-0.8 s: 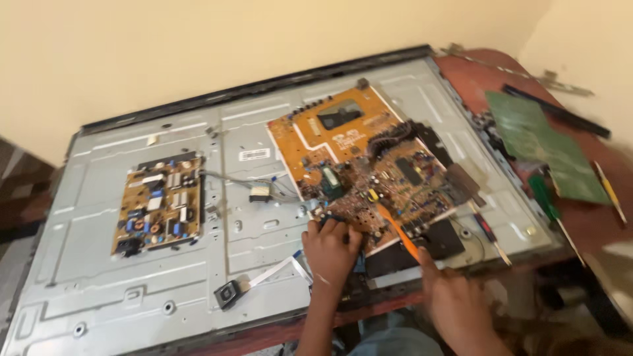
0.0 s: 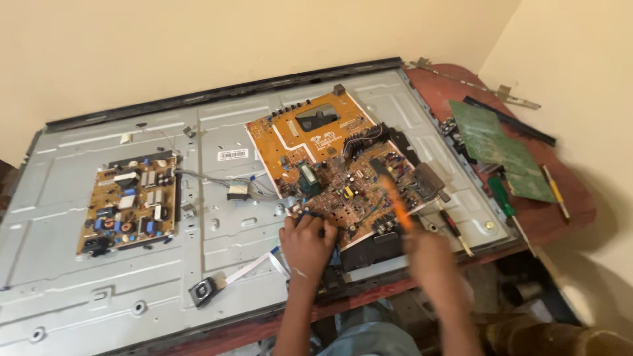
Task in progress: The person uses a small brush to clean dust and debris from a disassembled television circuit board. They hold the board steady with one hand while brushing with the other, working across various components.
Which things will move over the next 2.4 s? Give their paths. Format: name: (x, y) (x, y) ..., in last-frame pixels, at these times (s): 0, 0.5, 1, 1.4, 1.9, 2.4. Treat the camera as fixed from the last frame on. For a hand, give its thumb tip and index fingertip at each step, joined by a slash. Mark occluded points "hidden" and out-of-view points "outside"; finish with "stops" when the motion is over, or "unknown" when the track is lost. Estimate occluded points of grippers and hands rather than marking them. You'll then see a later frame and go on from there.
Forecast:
small orange brush: (399, 208) (335, 206) (395, 224) (410, 188) (339, 218) (404, 198)
right hand: (408, 233)/(407, 231) (344, 239)/(351, 234) (430, 240)/(427, 236) (434, 214)/(431, 202) (350, 253)/(352, 254) (415, 225)/(416, 221)

